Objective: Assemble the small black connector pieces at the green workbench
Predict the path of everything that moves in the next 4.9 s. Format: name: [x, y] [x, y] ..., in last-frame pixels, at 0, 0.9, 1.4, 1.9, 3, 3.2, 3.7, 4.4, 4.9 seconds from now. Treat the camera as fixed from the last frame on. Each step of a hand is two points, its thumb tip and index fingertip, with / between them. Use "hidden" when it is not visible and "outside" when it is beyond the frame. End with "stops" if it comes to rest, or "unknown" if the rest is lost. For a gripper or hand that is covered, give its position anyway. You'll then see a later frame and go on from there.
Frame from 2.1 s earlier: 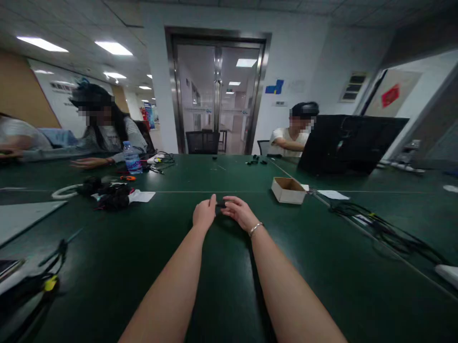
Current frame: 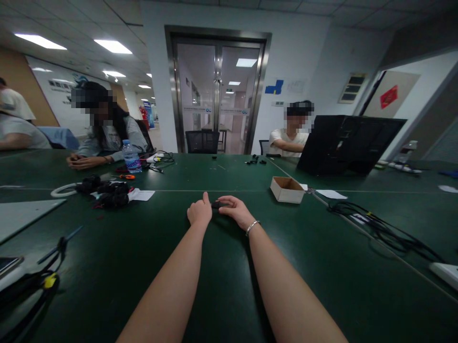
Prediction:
left hand: [207, 192]/[209, 209] [216, 197]/[217, 199] [215, 195]/[213, 206] [216, 196]/[215, 202] [214, 197]/[216, 193] [214, 196]/[217, 194] [214, 197]/[216, 194] [214, 197]/[218, 197] [217, 198]/[221, 200]
right hand: [219, 212]/[219, 200] [226, 198]/[227, 197] [224, 201]/[226, 198] [225, 199]/[226, 197] [224, 199]/[225, 197] [224, 199]/[225, 196] [221, 198]/[223, 196] [221, 198]/[223, 195] [225, 200]/[226, 197]

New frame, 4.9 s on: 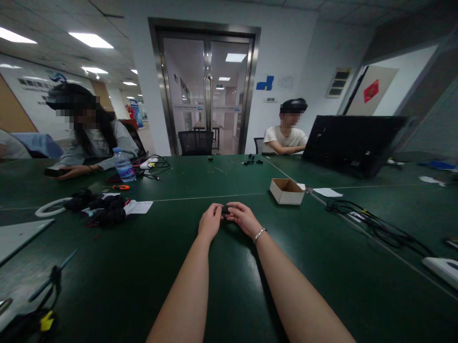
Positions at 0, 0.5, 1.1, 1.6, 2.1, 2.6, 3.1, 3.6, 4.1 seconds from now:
small black connector body: [225, 211] [224, 211] [223, 212] [224, 227] [225, 231] [224, 228] stops
left hand: [220, 207]/[223, 208] [219, 207]/[221, 208] [218, 211]/[222, 209] [219, 220]/[222, 221] [220, 227]/[223, 226] [220, 227]/[219, 225] stops
right hand: [228, 209]/[228, 205] [226, 210]/[227, 206] [225, 211]/[227, 208] [227, 224]/[228, 220] stops

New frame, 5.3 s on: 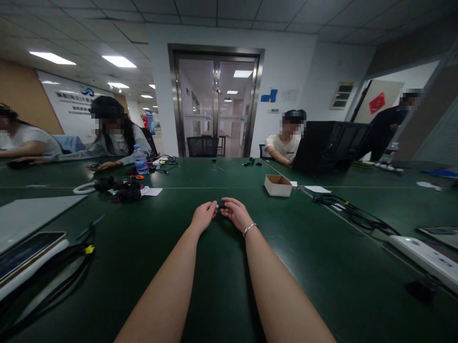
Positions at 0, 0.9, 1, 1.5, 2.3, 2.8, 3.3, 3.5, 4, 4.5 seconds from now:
left hand: [217, 201]/[217, 212] [213, 204]/[213, 199] [212, 204]/[212, 199] [215, 203]/[217, 203] stops

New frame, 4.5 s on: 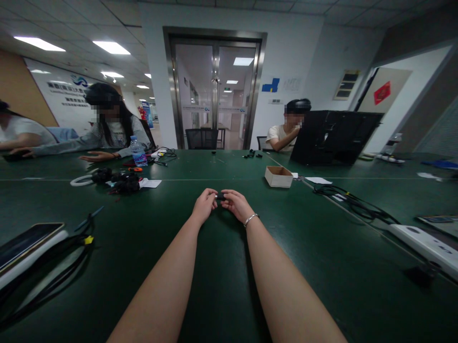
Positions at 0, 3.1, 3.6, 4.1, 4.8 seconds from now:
small black connector body: [220, 196] [319, 222] [227, 199] stops
right hand: [224, 196]/[222, 192] [309, 227]/[309, 223] [223, 206]/[225, 200] [220, 203]/[222, 200] [221, 201]/[221, 197]

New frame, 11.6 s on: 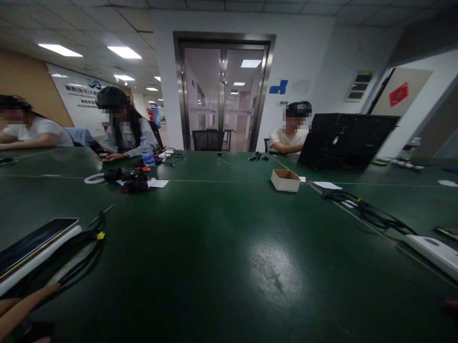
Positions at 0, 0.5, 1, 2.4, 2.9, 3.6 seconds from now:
small black connector body: hidden [119, 269] [228, 200] [231, 191] stops

